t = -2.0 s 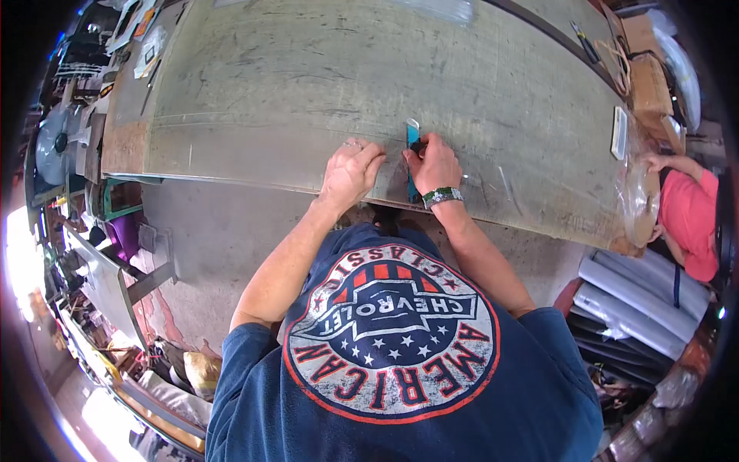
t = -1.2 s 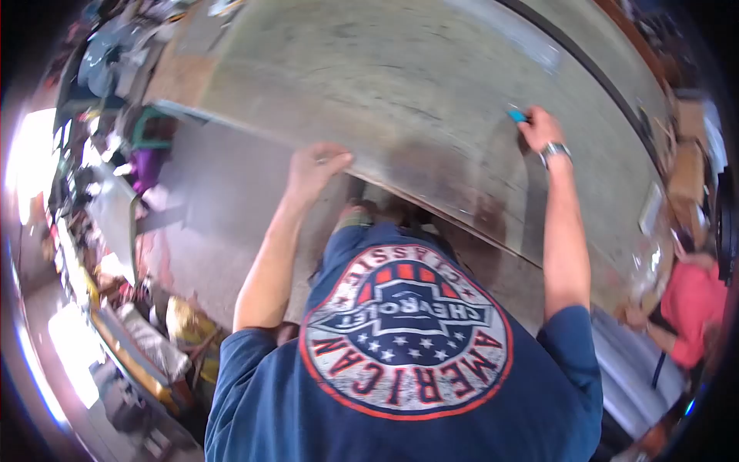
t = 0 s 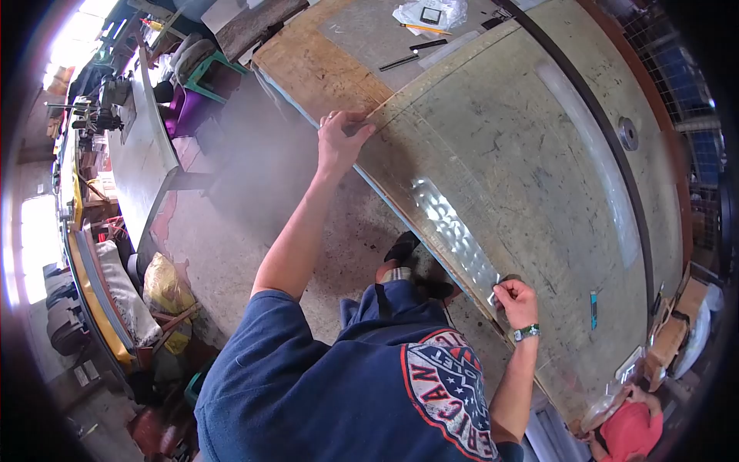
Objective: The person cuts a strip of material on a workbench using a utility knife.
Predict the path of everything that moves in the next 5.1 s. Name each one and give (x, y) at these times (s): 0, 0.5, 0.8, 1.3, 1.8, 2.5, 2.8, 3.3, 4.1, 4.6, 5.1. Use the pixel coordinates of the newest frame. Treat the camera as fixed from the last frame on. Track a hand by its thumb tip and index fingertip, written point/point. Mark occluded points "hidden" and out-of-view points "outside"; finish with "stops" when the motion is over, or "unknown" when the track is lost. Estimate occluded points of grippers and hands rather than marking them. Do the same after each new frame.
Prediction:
blue utility knife: (593, 311) (593, 311) (593, 311) (593, 311) (593, 311) (593, 311) (593, 311) (593, 311) (593, 311) (590, 312) (589, 355)
clear plastic strip: (430, 206) (433, 206) (439, 224) (475, 271) (481, 271) (482, 268) (481, 270) (499, 289) (510, 299) (516, 313) (503, 289)
left hand: (371, 129)/(360, 118) (372, 131)/(360, 118) (364, 128)/(357, 116) (365, 122)/(354, 113) (364, 121)/(354, 112) (363, 120)/(354, 113) (360, 117)/(352, 109) (536, 337)/(549, 340) (528, 332)/(539, 341) stops
right hand: (496, 288)/(497, 291) (497, 289)/(498, 293) (497, 295)/(502, 296) (534, 345)/(536, 347) (537, 344)/(540, 345) (538, 344)/(543, 347) (540, 344)/(545, 348) (539, 343)/(545, 346) (550, 348)/(554, 346) (586, 327)/(590, 329) (590, 361)/(591, 353)

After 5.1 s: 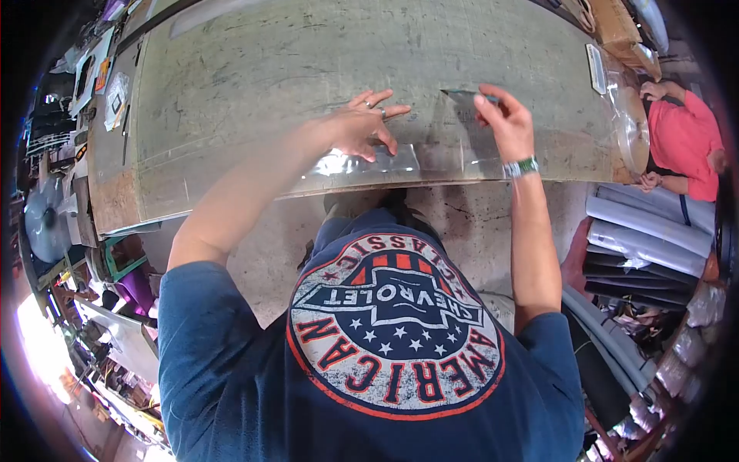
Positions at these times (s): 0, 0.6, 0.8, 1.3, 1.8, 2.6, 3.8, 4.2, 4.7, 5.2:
blue utility knife: (471, 96) (443, 203) (406, 192) (402, 183) (407, 211) (410, 150) (427, 142) stops
clear plastic strip: (266, 170) (262, 176) (260, 170) (263, 169) (262, 170) (246, 178) (269, 13) (287, 5) (292, 2) outside
clear plastic strip: hidden hidden hidden hidden hidden (489, 158) hidden hidden hidden (523, 102)
left hand: (366, 160)/(391, 151) (357, 159)/(381, 152) (364, 158)/(393, 150) (364, 159)/(393, 152) (362, 155)/(394, 150) (353, 160)/(340, 142) (155, 49)/(151, 55) (176, 26)/(171, 30) (165, 29)/(165, 32) (257, 128)/(255, 121)
right hand: (476, 99)/(478, 91) (429, 183)/(418, 185) (394, 179)/(393, 171) (390, 170)/(389, 165) (389, 198)/(391, 198) (408, 154)/(417, 131) outside outside outside (455, 94)/(456, 84)

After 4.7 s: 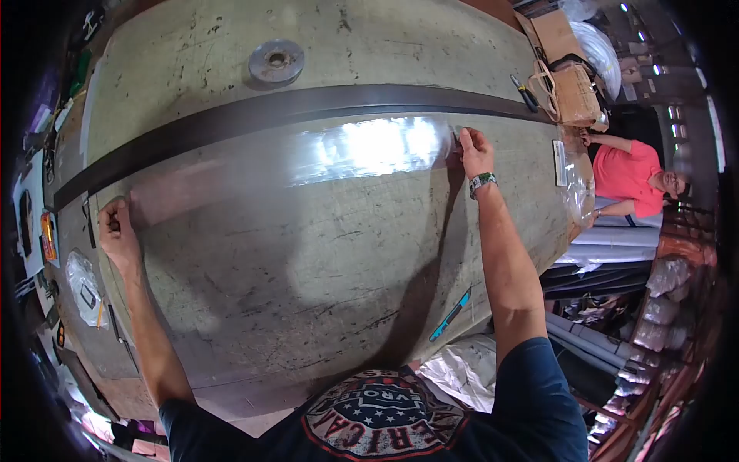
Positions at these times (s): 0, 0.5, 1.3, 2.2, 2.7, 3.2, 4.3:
blue utility knife: (451, 314) (451, 314) (464, 272) (457, 259) stops
clear plastic strip: (289, 162) (287, 144) stops
clear plastic strip: hidden (531, 294) (525, 325) (292, 433) (260, 414) (251, 410) (359, 407)
left hand: (120, 202)/(120, 204) (316, 350)/(310, 344) (424, 350)/(425, 346) (227, 420)/(211, 419) (188, 412)/(177, 411) (184, 408)/(174, 404) (170, 397)/(163, 390)
right hand: (462, 128)/(459, 130) (483, 293)/(483, 283) (471, 284)/(472, 279) (363, 389)/(368, 383) (347, 379)/(351, 374) (346, 381)/(349, 376) (442, 336)/(448, 329)

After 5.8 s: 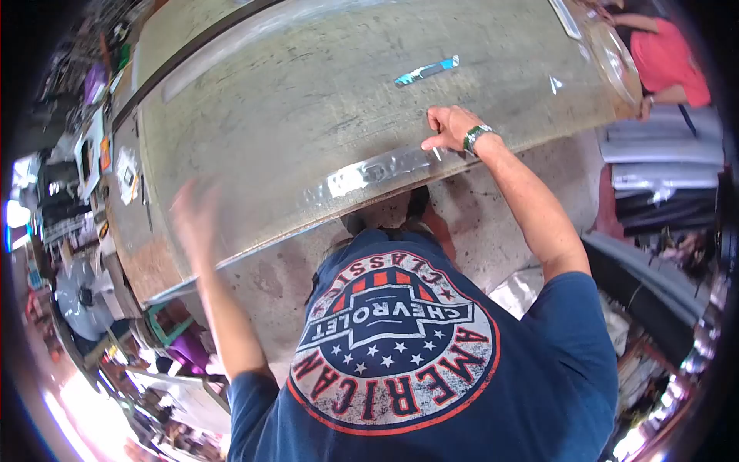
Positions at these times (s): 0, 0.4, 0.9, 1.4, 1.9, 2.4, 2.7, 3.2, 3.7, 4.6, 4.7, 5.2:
blue utility knife: (427, 70) (427, 70) (426, 72) (472, 57) (468, 180) (431, 176) (430, 177) (447, 206) (433, 139) stops
clear plastic strip: (300, 198) (318, 195) (299, 192) (303, 193) (294, 201) (293, 202) (291, 201) (287, 208) (295, 202) (283, 195) (268, 193) (264, 82)
clear plastic strip: hidden hidden hidden hidden hidden hidden hidden hidden (510, 121) (526, 94) stops
left hand: (213, 191)/(196, 179) (394, 163)/(415, 151) (390, 161)/(412, 148) (389, 162)/(413, 148) (388, 162)/(410, 149) (385, 162)/(411, 149) (385, 159)/(412, 148) (384, 163)/(411, 149) (383, 160)/(410, 143) (343, 144)/(337, 146) (310, 148)/(305, 150) (177, 146)/(175, 145)
right hand: (425, 146)/(440, 126) (426, 147)/(439, 127) (432, 71)/(426, 60) (447, 57)/(452, 56) (454, 163)/(440, 164) (415, 163)/(412, 160) (413, 162)/(411, 159) (424, 193)/(423, 188) (427, 157)/(434, 136) (346, 130)/(347, 127) (332, 106)/(336, 107) outside

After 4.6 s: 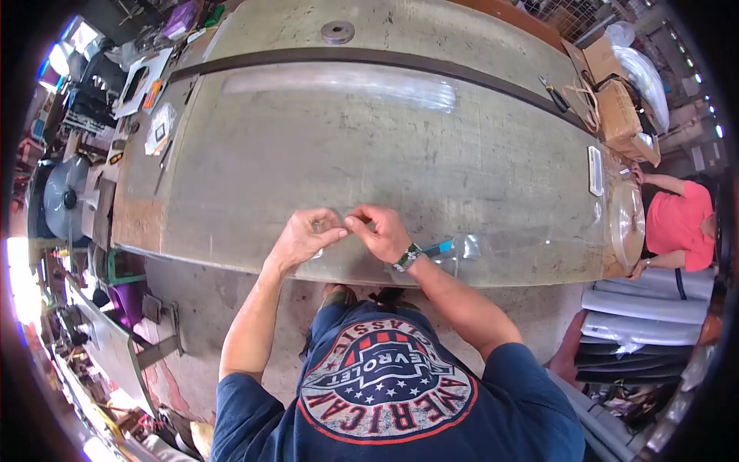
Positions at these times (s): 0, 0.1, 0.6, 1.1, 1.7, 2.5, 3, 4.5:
blue utility knife: (425, 253) (425, 253) (425, 253) (425, 253) (425, 253) (425, 253) (416, 260) (425, 183)
clear plastic strip: (277, 246) (267, 236) (312, 138) (327, 88) (338, 90) (336, 73) stops
clear plastic strip: (520, 245) (520, 245) (520, 245) (520, 245) (520, 245) (520, 245) (474, 255) (238, 253)
left hand: (343, 233)/(337, 230) (316, 221)/(311, 219) (213, 144)/(212, 142) (228, 81)/(224, 83) (225, 80)/(220, 83) (312, 225)/(309, 218) (385, 261)/(389, 250) (179, 243)/(172, 233)
right hand: (350, 224)/(352, 219) (349, 197)/(352, 197) (448, 104)/(447, 113) (449, 81)/(455, 87) (456, 91)/(456, 93) (441, 230)/(444, 220) (421, 275)/(419, 265) (307, 267)/(314, 264)

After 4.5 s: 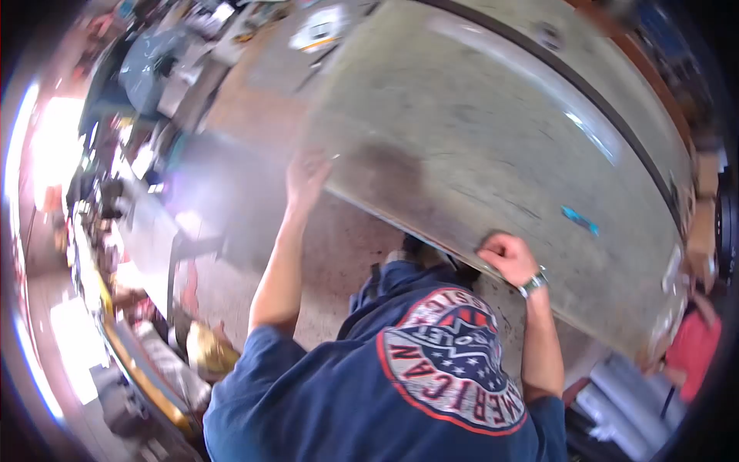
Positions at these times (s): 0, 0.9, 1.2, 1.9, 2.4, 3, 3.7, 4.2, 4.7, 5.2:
clear plastic strip: (404, 208) (364, 182) (365, 181) (413, 200) (468, 232) (475, 239) (464, 233) (481, 250) (493, 254) (526, 269)
left hand: (328, 165)/(320, 150) (298, 149)/(288, 139) (297, 148)/(289, 139) (290, 144)/(286, 136) (286, 142)/(283, 137) (282, 141)/(280, 135) (291, 125)/(271, 117) (527, 278)/(543, 280) stops
right hand: (480, 256)/(486, 255) (474, 247)/(478, 248) (474, 247)/(478, 248) (504, 260)/(509, 260) (540, 281)/(544, 283) (540, 281)/(544, 283) (542, 280)/(552, 280) (542, 281)/(553, 278) (546, 281)/(555, 277) (582, 231)/(583, 224)

